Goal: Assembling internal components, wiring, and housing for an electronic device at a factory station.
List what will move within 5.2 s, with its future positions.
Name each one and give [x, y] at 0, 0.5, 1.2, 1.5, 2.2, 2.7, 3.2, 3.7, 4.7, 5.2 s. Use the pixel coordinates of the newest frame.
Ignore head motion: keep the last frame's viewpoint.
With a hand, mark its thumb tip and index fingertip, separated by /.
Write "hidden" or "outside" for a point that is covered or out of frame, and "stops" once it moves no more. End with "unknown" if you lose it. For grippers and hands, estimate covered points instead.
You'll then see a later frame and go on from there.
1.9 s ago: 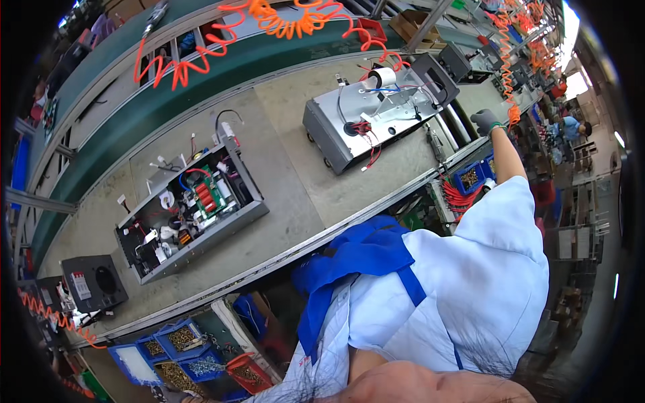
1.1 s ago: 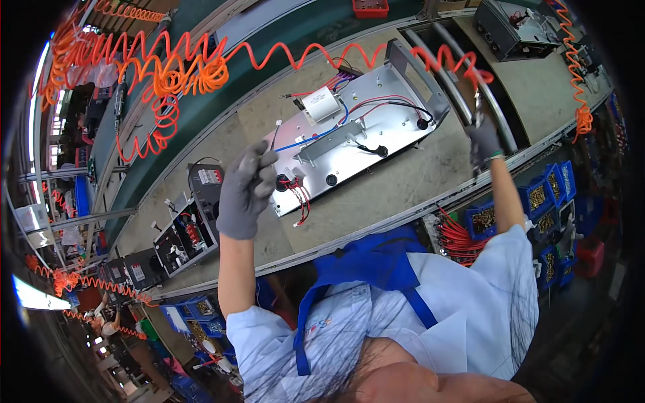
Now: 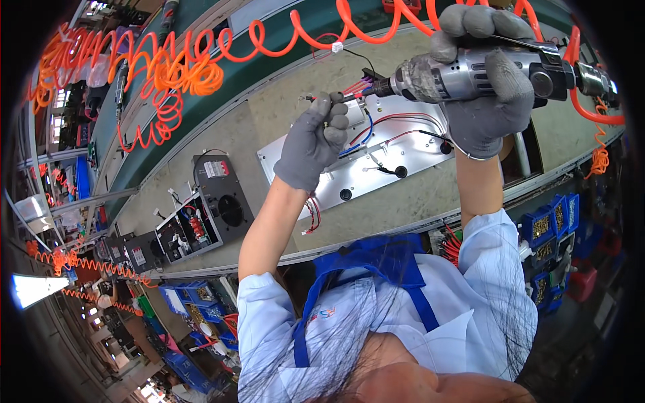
silver pneumatic screwdriver: [479, 76] [495, 65] [417, 77] [411, 75] [393, 80] [351, 82] [383, 73] [330, 99] [343, 103] [214, 158]
left hand: [317, 97]/[336, 94] [342, 92]/[341, 89] [352, 141]/[340, 115] [347, 137]/[339, 111] [338, 147]/[332, 118] [335, 145]/[320, 112] [350, 137]/[322, 117] [352, 137]/[343, 111] [278, 128]/[286, 118] [272, 137]/[286, 127]
right hand: [500, 78]/[508, 24] [508, 69]/[514, 29] [383, 82]/[385, 53] [375, 80]/[377, 44] [375, 88]/[371, 50] [341, 95]/[339, 66] [354, 86]/[353, 59] [325, 115]/[313, 85] [391, 77]/[364, 25] [305, 107]/[281, 57]

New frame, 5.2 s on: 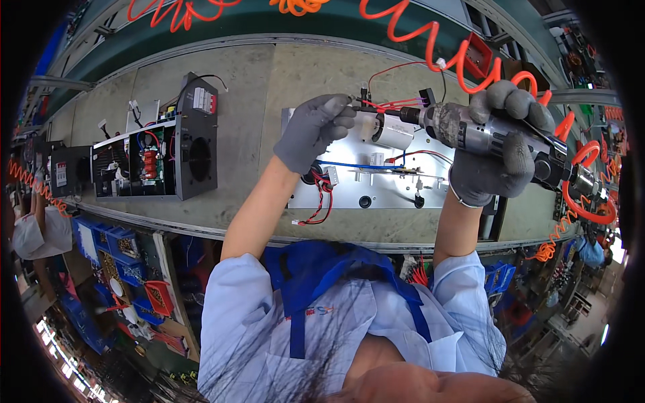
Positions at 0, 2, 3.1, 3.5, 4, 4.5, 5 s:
silver pneumatic screwdriver: [484, 136] [432, 125] [422, 89] [426, 93] [579, 211] [523, 155] [456, 143]
thin red wire with white plug: [388, 69] [388, 69] [388, 69] [388, 69] [388, 69] [383, 42] [340, 60]
left hand: [339, 103]/[348, 100] [377, 154]/[376, 117] [371, 153]/[372, 119] [372, 153]/[375, 112] [357, 138]/[364, 113] [463, 95]/[444, 92] [331, 59]/[343, 63]
right hand: [514, 148]/[542, 110] [406, 110]/[422, 83] [390, 88]/[395, 60] [394, 91]/[400, 63] [595, 210]/[605, 179] [515, 160]/[515, 148] [457, 150]/[459, 149]

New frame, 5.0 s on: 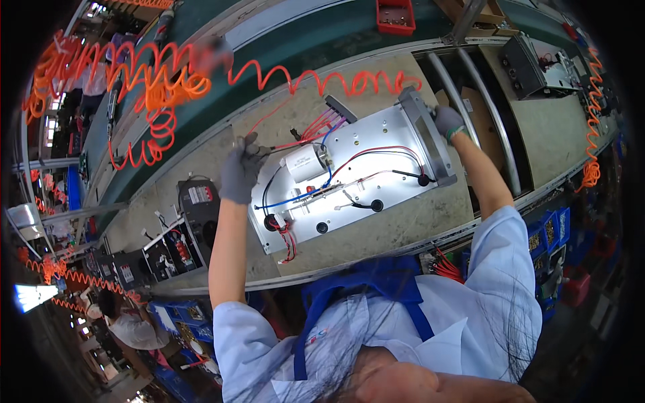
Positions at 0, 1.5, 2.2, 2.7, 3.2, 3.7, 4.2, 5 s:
silver pneumatic screwdriver: [431, 113] hidden hidden hidden hidden hidden hidden [449, 180]
red wire harness with black block and grey connector: [328, 118] [285, 85] [362, 172] [374, 194] stops
thin red wire with white plug: [268, 115] [220, 141] [268, 146] [232, 172] [219, 239] [225, 212] hidden hidden
left hand: [236, 135]/[248, 130] [274, 134]/[273, 115] [284, 147]/[284, 143] [279, 149]/[291, 148] [201, 223]/[213, 212] [241, 186]/[259, 183] [287, 178]/[294, 165] [279, 238]/[274, 213]
right hand: [434, 120]/[439, 116] [279, 79]/[276, 81] [404, 179]/[386, 166] [282, 175]/[272, 152] [297, 163]/[298, 157] [306, 176]/[307, 168] [310, 188]/[295, 163] [478, 256]/[483, 253]

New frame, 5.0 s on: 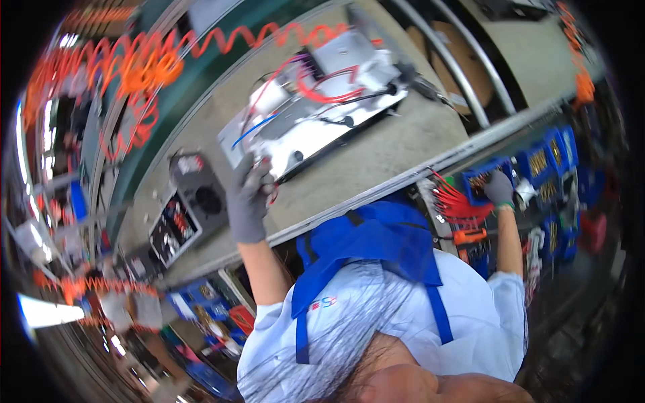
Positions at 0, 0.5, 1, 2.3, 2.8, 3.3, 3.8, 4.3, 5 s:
thin red wire with white plug: hidden [222, 186] [252, 147] hidden hidden hidden hidden hidden hidden
left hand: [255, 172]/[250, 153] [191, 163]/[191, 152] [247, 118]/[253, 106] [273, 132]/[276, 129] [247, 117]/[260, 112] [254, 115]/[266, 117] [254, 110]/[265, 106] [249, 112]/[258, 109] [240, 107]/[244, 109]
right hand: [484, 180]/[489, 177] [506, 176]/[509, 173] [267, 111]/[260, 99] [252, 76]/[256, 70] [258, 102]/[267, 100] [262, 107]/[269, 103] [273, 82]/[266, 72] [516, 239]/[516, 239] [491, 203]/[495, 209]

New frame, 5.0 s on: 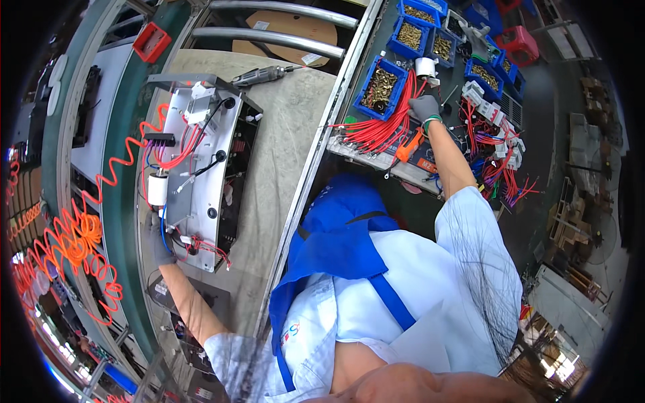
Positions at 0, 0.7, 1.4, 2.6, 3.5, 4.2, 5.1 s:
thin red wire with white plug: hidden hidden [171, 236] [182, 254] hidden [161, 245] [138, 204]
thick red lead wire: [408, 113] [440, 79] [200, 234] [192, 233] [195, 251] hidden [199, 234]
left hand: [153, 214]/[158, 213] [163, 210]/[169, 200] [155, 218]/[164, 198] [159, 212]/[166, 203] [155, 221]/[151, 215] [151, 212]/[150, 213] [161, 213]/[158, 208]
right hand: [407, 106]/[416, 107] [477, 49]/[481, 43] [191, 231]/[197, 226] [138, 211]/[138, 203] [167, 204]/[167, 204] [137, 222]/[142, 215] [124, 186]/[116, 197]

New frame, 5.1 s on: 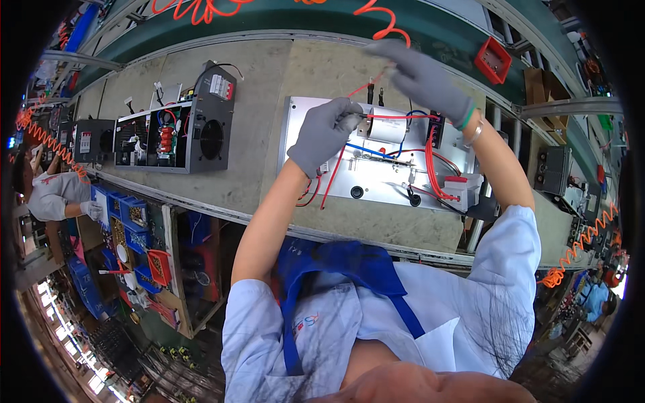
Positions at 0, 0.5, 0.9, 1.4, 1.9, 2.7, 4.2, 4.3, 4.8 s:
silver pneumatic screwdriver: hidden hidden hidden hidden hidden hidden hidden [470, 218] [530, 168]
thin red wire with white plug: [367, 86] [361, 92] [374, 66] [362, 76] [363, 76] [362, 76] [379, 80] stops
thick red lead wire: [334, 176] [336, 176] [339, 169] [340, 182] [339, 186] [338, 187] [343, 206] stops
left hand: [355, 121]/[358, 114] [359, 118]/[356, 105] [356, 115]/[361, 114] [358, 122]/[361, 118] [360, 123]/[362, 122] [363, 121]/[361, 125] [395, 136]/[383, 98] [422, 171]/[425, 123] [432, 183]/[431, 111]
right hand: [395, 72]/[377, 51] [373, 96]/[369, 92] [382, 107]/[379, 102] [374, 105]/[376, 102] [376, 104]/[377, 101] [377, 105]/[376, 102] [510, 157]/[515, 144] [473, 185]/[478, 173] [524, 175]/[533, 167]

